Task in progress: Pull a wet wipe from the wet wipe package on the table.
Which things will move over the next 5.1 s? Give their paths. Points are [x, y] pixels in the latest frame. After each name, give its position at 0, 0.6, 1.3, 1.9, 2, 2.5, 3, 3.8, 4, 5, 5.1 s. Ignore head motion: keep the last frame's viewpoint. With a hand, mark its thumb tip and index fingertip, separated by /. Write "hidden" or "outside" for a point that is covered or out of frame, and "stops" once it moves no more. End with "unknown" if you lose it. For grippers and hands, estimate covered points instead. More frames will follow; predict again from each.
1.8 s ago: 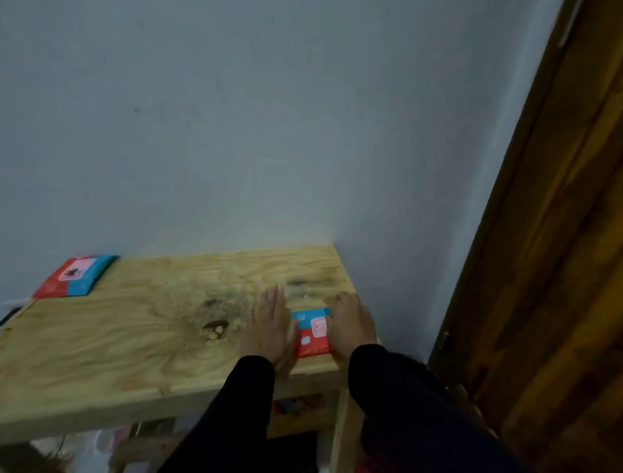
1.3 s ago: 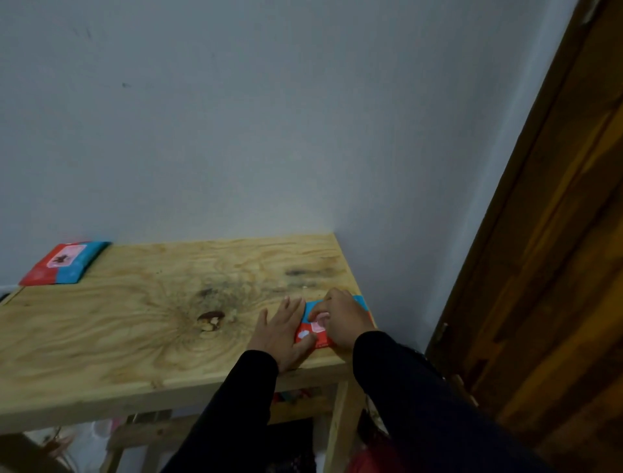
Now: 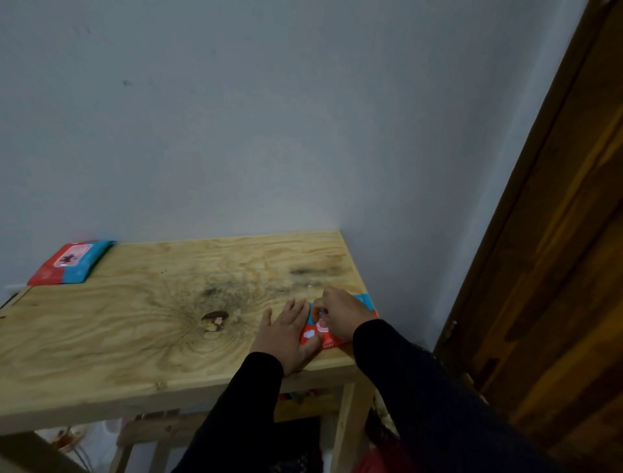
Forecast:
white wet wipe: hidden hidden hidden hidden hidden hidden [336, 309] hidden hidden [336, 289] [339, 275]
left hand: [319, 332]/[308, 298] [318, 330]/[305, 297] [321, 330]/[306, 297] [323, 329]/[307, 296] [334, 328]/[320, 293] [334, 328]/[324, 296] stops
right hand: [319, 316]/[314, 318] [340, 307]/[334, 310] [343, 307]/[329, 311] [328, 313]/[332, 304] [328, 316]/[330, 307] [337, 307]/[336, 313] [338, 297]/[336, 302] [332, 315]/[337, 312] [331, 314]/[332, 312] [337, 259]/[338, 260] [346, 245]/[348, 249]

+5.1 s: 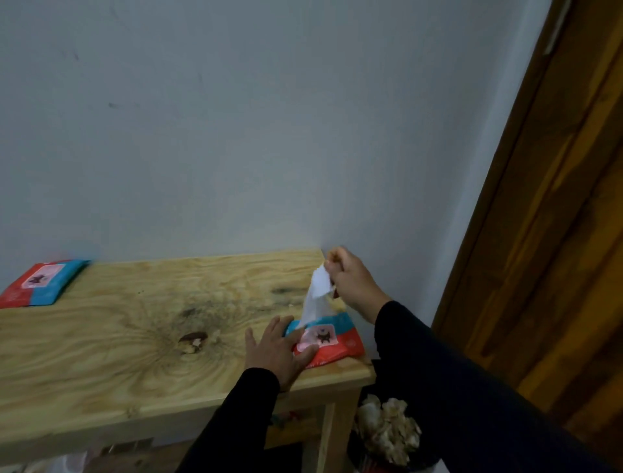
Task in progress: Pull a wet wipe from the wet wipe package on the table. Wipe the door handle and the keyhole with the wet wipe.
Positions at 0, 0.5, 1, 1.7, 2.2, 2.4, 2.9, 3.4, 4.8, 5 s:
white wet wipe: [318, 294] [325, 290] [333, 296] [422, 271] outside outside hidden hidden hidden hidden
red and blue wet wipe package: [324, 338] [324, 340] [321, 343] [364, 351] [364, 351] [364, 351] hidden hidden hidden hidden
left hand: [315, 343]/[304, 318] [318, 349]/[314, 317] [306, 331]/[310, 321] [414, 264]/[411, 281] outside outside unknown
right hand: [326, 264]/[326, 268] [347, 269]/[345, 271] [355, 274]/[353, 276] [437, 234]/[438, 253] outside outside unknown

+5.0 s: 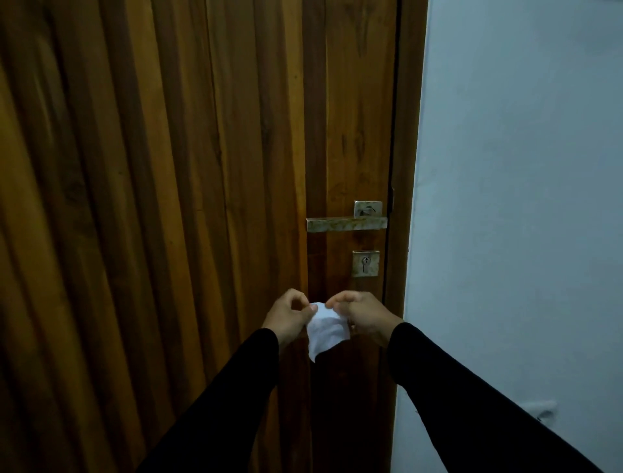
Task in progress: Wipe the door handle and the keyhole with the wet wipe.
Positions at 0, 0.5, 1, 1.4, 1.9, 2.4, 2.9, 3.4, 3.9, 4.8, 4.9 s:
white wet wipe: [326, 329] [321, 330] [317, 318] [333, 321] [342, 292] [363, 176] [326, 175] [329, 182] [366, 183] [327, 189] [325, 194]
left hand: [315, 303]/[309, 302] [317, 326]/[315, 322] [309, 309]/[310, 316] [340, 330]/[334, 320] [307, 287]/[314, 282] [296, 201]/[299, 158] [303, 204]/[296, 153] [300, 203]/[296, 155] stops
right hand: [331, 304]/[324, 306] [325, 321]/[321, 320] [322, 319]/[322, 314] [331, 320]/[325, 314] [349, 291]/[344, 280] [367, 168]/[365, 171] [332, 164]/[326, 168] [334, 184]/[325, 183] [375, 182]/[366, 181] [331, 182]/[320, 184] [328, 188]/[317, 191]

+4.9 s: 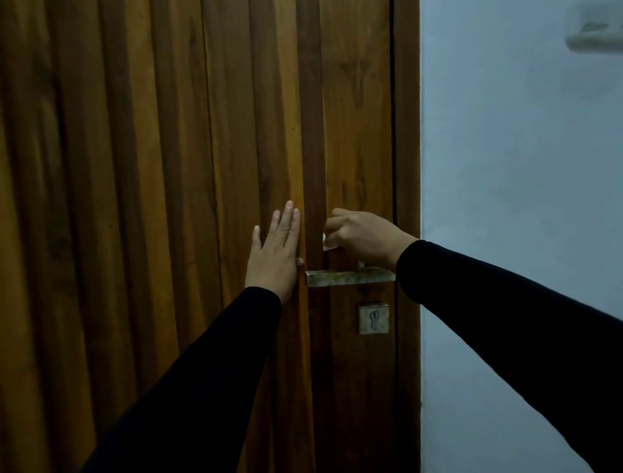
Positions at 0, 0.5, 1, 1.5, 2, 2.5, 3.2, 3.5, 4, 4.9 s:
white wet wipe: [326, 243] [331, 249] [358, 248] [386, 242] [340, 247] [373, 242] [355, 263] [354, 264] [356, 256] [379, 253]
right hand: [329, 237]/[318, 240] [336, 247]/[333, 249] [366, 243]/[360, 243] [391, 243]/[388, 247] [341, 242]/[331, 243] [377, 242]/[368, 241] [344, 256]/[346, 262] [353, 260]/[357, 264] [362, 253]/[357, 258] [390, 250]/[381, 256]

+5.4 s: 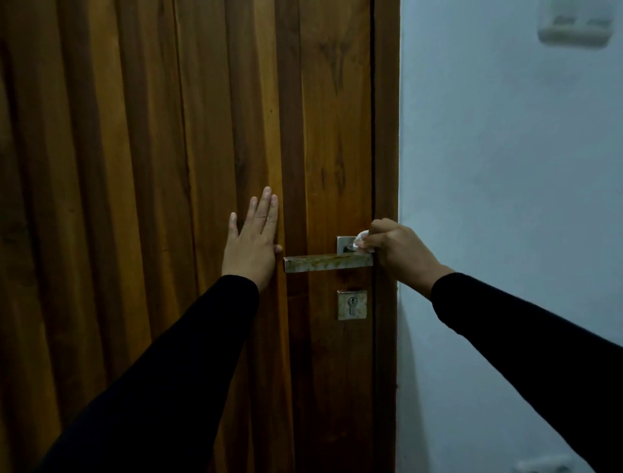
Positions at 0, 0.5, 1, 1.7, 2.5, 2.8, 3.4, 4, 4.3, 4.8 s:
white wet wipe: [361, 240] [369, 251] [379, 264] [354, 246] [363, 245] [362, 270] [342, 275] [331, 278] [381, 273] [372, 255]
left hand: [276, 239]/[270, 193] [277, 239]/[271, 192] [276, 240]/[271, 194] [277, 241]/[271, 194] [275, 240]/[270, 194] [275, 240]/[270, 193] [275, 239]/[270, 194] [276, 239]/[271, 193] [276, 241]/[271, 194] [271, 255]/[271, 195]
right hand: [367, 248]/[362, 245] [364, 259]/[361, 253] [386, 263]/[374, 260] [364, 240]/[350, 240] [367, 249]/[363, 239] [367, 271]/[361, 262] [348, 272]/[347, 272] [336, 274]/[335, 267] [389, 271]/[379, 260] [364, 254]/[360, 248]

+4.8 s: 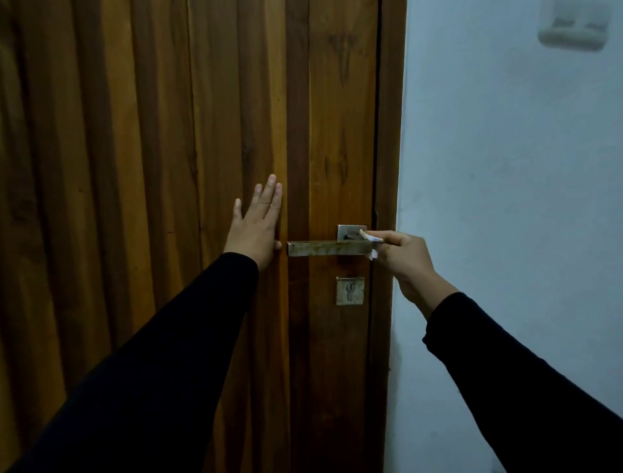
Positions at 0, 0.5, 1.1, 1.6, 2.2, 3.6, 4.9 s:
white wet wipe: [372, 243] [366, 224] [360, 238] [328, 241] [281, 252] [318, 242] [390, 252]
right hand: [364, 241]/[361, 235] [380, 214]/[359, 215] [375, 234]/[356, 233] [332, 241]/[318, 232] [293, 247]/[272, 241] [330, 265]/[313, 252] [386, 250]/[391, 240]

